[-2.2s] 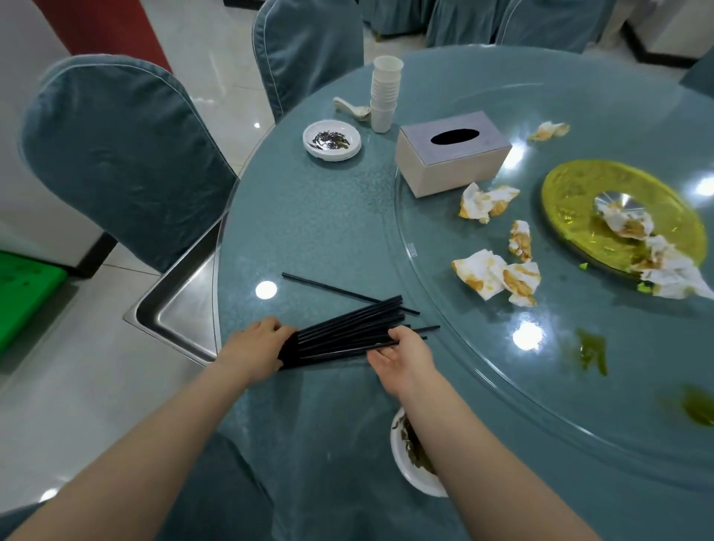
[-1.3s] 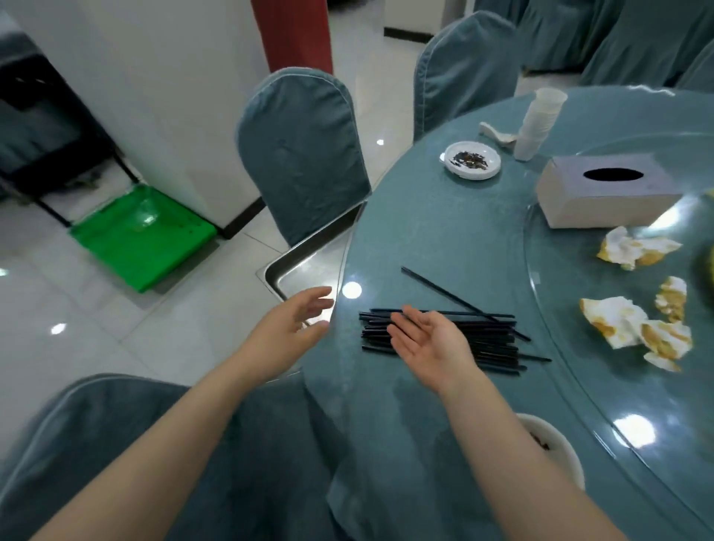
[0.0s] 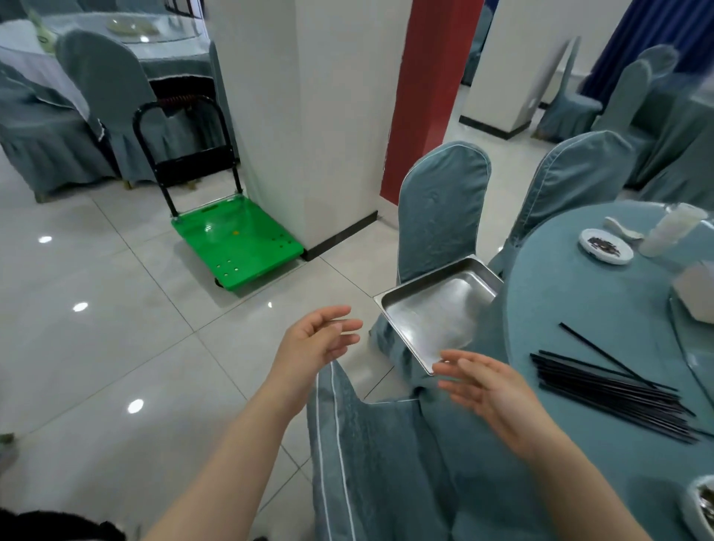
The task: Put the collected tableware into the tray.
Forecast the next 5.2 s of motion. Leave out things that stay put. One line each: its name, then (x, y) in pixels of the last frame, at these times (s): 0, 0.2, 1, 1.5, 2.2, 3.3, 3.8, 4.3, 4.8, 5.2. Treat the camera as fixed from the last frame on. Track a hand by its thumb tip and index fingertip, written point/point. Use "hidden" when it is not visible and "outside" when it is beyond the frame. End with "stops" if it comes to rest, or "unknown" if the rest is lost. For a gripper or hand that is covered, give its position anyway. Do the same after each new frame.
stainless steel tray: (443, 312) (443, 312) (443, 312) (443, 312) (447, 297) (367, 228) (355, 199) (388, 177) (472, 200) (598, 239)
left hand: (338, 326)/(351, 311) (304, 292)/(318, 279) (269, 181)/(279, 172) (340, 192)/(349, 190) (353, 214)/(361, 214) (343, 197)/(353, 206) (331, 184)/(343, 178) (353, 164)/(365, 156) (428, 185)/(446, 175) (528, 220)/(549, 213)
right hand: (456, 360)/(441, 354) (409, 320)/(397, 314) (378, 266)/(373, 264) (392, 297)/(388, 309) (400, 307)/(393, 306) (321, 233)/(324, 234) (300, 209)/(304, 210) (324, 198)/(333, 199) (406, 230)/(414, 231) (510, 278)/(511, 273)

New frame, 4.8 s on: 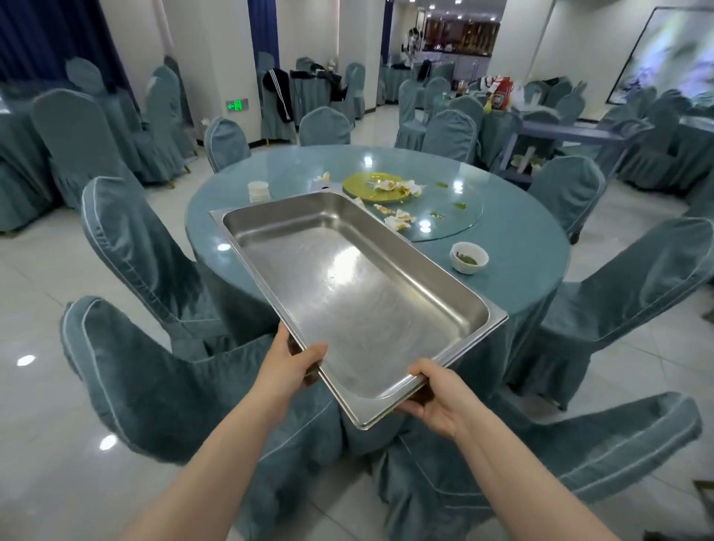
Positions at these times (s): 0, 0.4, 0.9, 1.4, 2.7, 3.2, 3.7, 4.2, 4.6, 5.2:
stainless steel tray: (355, 296) (408, 223) (464, 186) (525, 181) (531, 207) (520, 207) (516, 207) (516, 205) (516, 205) (516, 211)
white bowl with green sauce: (469, 258) (469, 258) (469, 258) (469, 258) (469, 258) (469, 258) (469, 258) (468, 256) (498, 212) (460, 244)
left hand: (325, 341)/(312, 315) (386, 257)/(377, 242) (421, 205)/(424, 194) (419, 205)/(422, 201) (434, 243)/(431, 233) (433, 244)/(432, 232) (439, 241)/(436, 233) stops
right hand: (404, 375)/(398, 367) (446, 285)/(443, 283) (481, 241)/(480, 238) (523, 226)/(523, 227) (514, 246)/(514, 243) (496, 243)/(491, 250) (489, 242)/(481, 249) (483, 258)/(477, 259) (506, 228)/(503, 224) (484, 238)/(493, 255)

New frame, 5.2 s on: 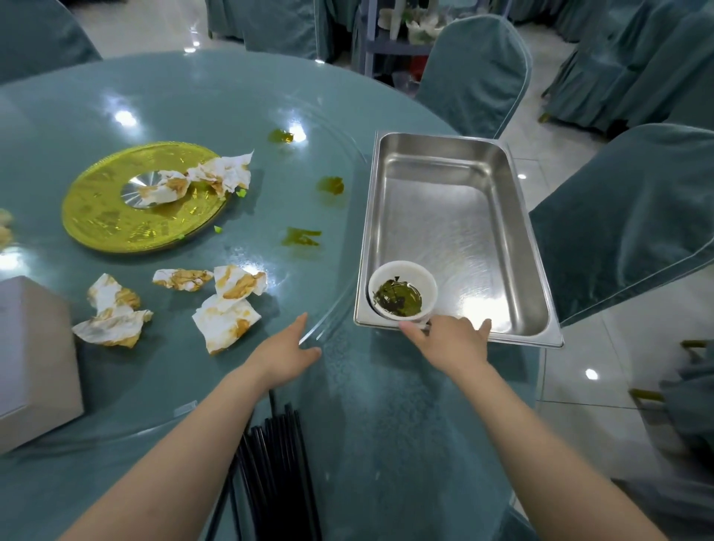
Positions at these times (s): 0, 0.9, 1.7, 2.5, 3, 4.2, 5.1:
bundle of black chopsticks: (276, 477) (276, 477) (293, 512) (273, 536) outside (377, 385) (473, 341)
stainless steel tray: (452, 236) (444, 297) (435, 294) stops
left hand: (318, 346)/(303, 310) (196, 493)/(195, 473) outside outside/(233, 522) outside (315, 420)/(342, 383) (321, 402)/(333, 345)
right hand: (403, 319)/(431, 346) (376, 436)/(371, 397) outside/(293, 481) outside/(269, 534) outside (403, 415)/(405, 390) (465, 368)/(484, 357)

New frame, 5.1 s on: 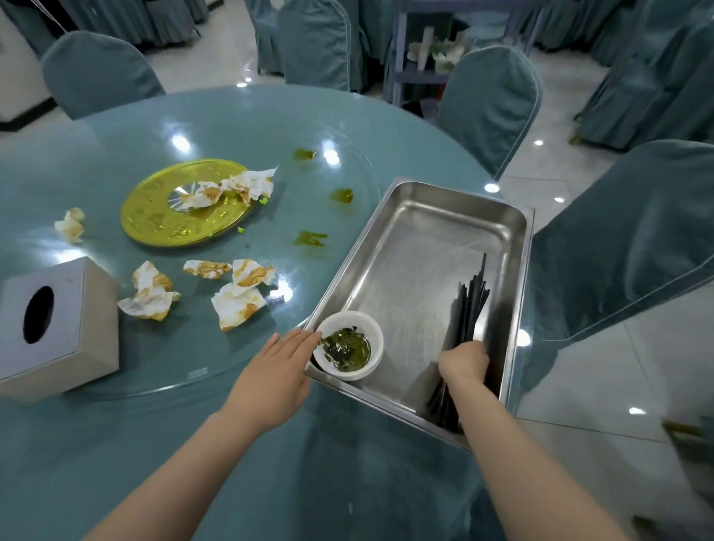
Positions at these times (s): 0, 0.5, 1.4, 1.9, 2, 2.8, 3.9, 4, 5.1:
bundle of black chopsticks: (463, 340) (461, 341) (448, 342) stops
small white plate with dark scraps: outside outside outside outside outside (71, 478) (333, 349) (373, 328) (388, 291)
white ceramic spoon: outside outside outside outside outside outside (204, 352) (240, 334) (354, 332)
left hand: (307, 369)/(321, 322) (293, 384)/(302, 336) outside outside outside outside (171, 384)/(172, 384) (210, 362)/(211, 364) (328, 336)/(337, 326)
right hand: (449, 360)/(469, 353) (424, 347)/(449, 321) (46, 422)/(59, 390) outside outside (119, 471)/(124, 467) (362, 376)/(366, 371) (399, 358)/(401, 352) (439, 311)/(432, 306)

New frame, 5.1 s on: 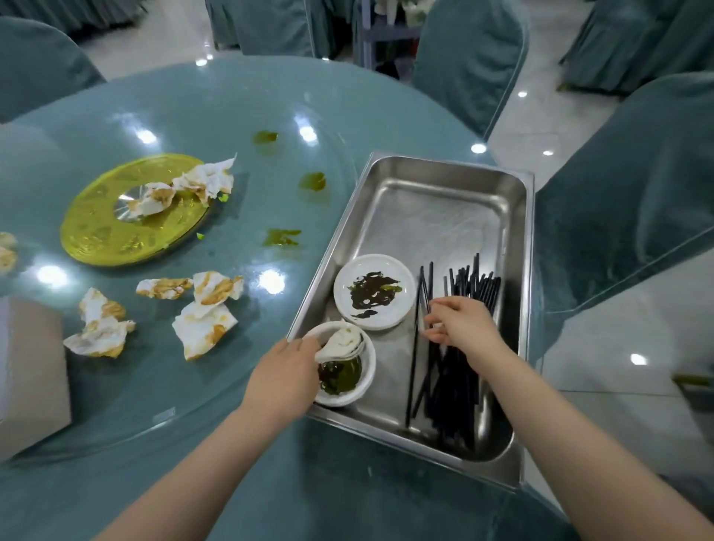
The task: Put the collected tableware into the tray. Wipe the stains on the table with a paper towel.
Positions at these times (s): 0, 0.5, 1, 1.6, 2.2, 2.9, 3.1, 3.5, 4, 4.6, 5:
white ceramic spoon: (339, 345) (332, 366) (324, 367) (316, 370) stops
stack of white paper cups: outside outside outside outside outside outside outside (276, 339) (412, 358) (401, 362) (409, 333)
left hand: (309, 355)/(319, 340) (286, 366)/(292, 338) outside outside outside outside outside (55, 489)/(7, 417) (195, 423)/(170, 366) (134, 409)/(132, 368) (35, 375)/(17, 339)
right hand: (435, 309)/(427, 305) (380, 308)/(369, 304) (93, 355)/(77, 356) outside outside outside outside (233, 388)/(259, 335) (391, 354)/(417, 338) (384, 346)/(412, 314) (260, 319)/(264, 295)

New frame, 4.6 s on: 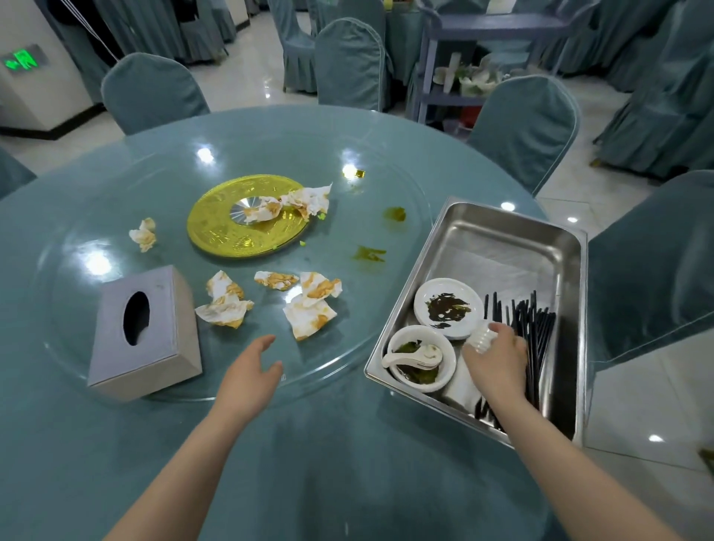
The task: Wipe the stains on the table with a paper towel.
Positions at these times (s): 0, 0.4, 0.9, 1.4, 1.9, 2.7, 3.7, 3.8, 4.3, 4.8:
stack of white paper cups: (472, 366) (481, 342) (481, 342) (481, 342) hidden hidden hidden hidden hidden hidden
lavender tissue box: (145, 331) (145, 331) (137, 326) (101, 316) (87, 165) stops
large stained crumpled napkin: (311, 307) (311, 307) (301, 312) (245, 293) (187, 284) (190, 254) (222, 259) (219, 264) (239, 217) (224, 203)
orange-stained crumpled napkin: (262, 210) (262, 210) (262, 210) (262, 210) (262, 210) (262, 210) (262, 210) (262, 210) (262, 210) (237, 194)
left hand: (277, 361)/(273, 332) (200, 326)/(188, 297) (176, 324)/(156, 288) (138, 314)/(122, 281) (168, 331)/(136, 312) (95, 303)/(85, 288) (127, 281)/(114, 266) (141, 281)/(129, 265) (158, 267)/(140, 256) (182, 253)/(163, 233)
right hand: (467, 346)/(489, 326) (367, 311)/(370, 294) (304, 316)/(306, 292) (255, 286)/(257, 273) (196, 288)/(185, 280) (198, 260)/(193, 253) (237, 266)/(229, 257) (233, 270)/(224, 261) (243, 224)/(242, 206) (230, 212)/(234, 202)

